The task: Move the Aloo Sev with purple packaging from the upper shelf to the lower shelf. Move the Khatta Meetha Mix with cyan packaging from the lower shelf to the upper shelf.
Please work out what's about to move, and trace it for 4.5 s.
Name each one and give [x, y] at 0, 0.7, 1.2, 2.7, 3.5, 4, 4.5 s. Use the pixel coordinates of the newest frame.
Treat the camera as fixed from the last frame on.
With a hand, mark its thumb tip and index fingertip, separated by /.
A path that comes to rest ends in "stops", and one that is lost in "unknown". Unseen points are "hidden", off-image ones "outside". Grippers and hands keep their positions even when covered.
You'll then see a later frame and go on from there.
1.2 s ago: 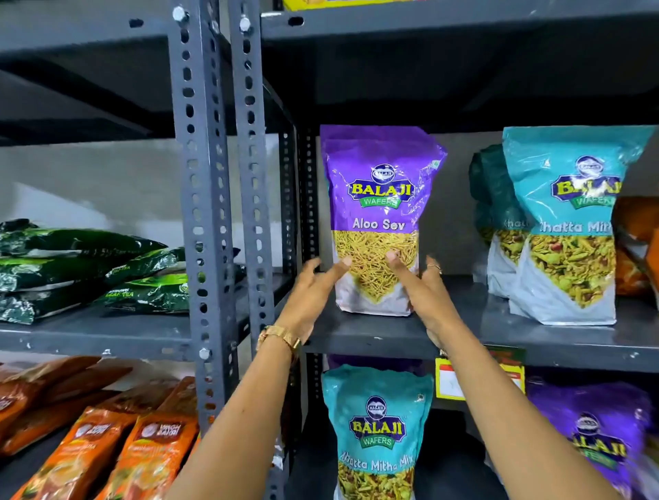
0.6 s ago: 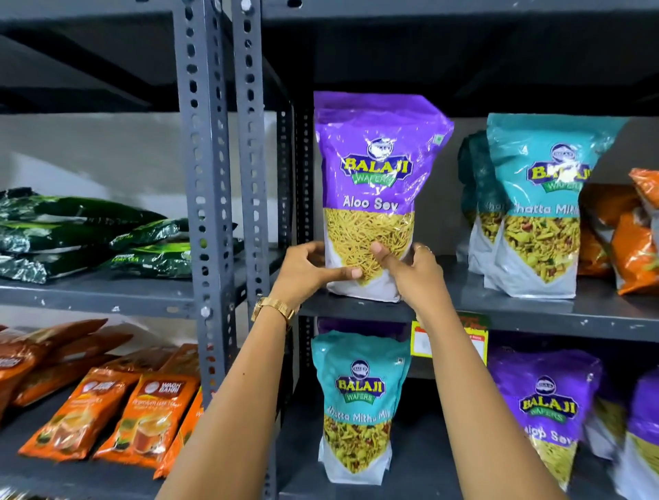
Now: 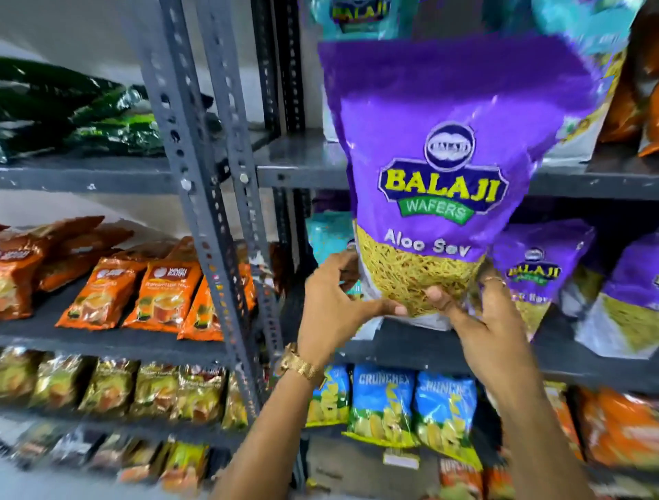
purple Balaji Aloo Sev pouch: [438, 196] [439, 300] stops
cyan Balaji Khatta Mitha Mix pouch: [335, 258] [335, 258] [335, 258] [355, 294] [362, 47] [362, 56] [360, 48]
left hand: [404, 310]/[375, 262] [421, 359]/[404, 323] [416, 340]/[397, 311] [338, 375]/[310, 326] [346, 123]/[329, 102] [345, 113]/[325, 99] [348, 114]/[303, 92]
right hand: [427, 291]/[441, 268] [432, 338]/[448, 328] [444, 329]/[465, 336] [355, 360]/[382, 325] [368, 90]/[385, 102] [363, 105]/[379, 105] [379, 108]/[408, 91]

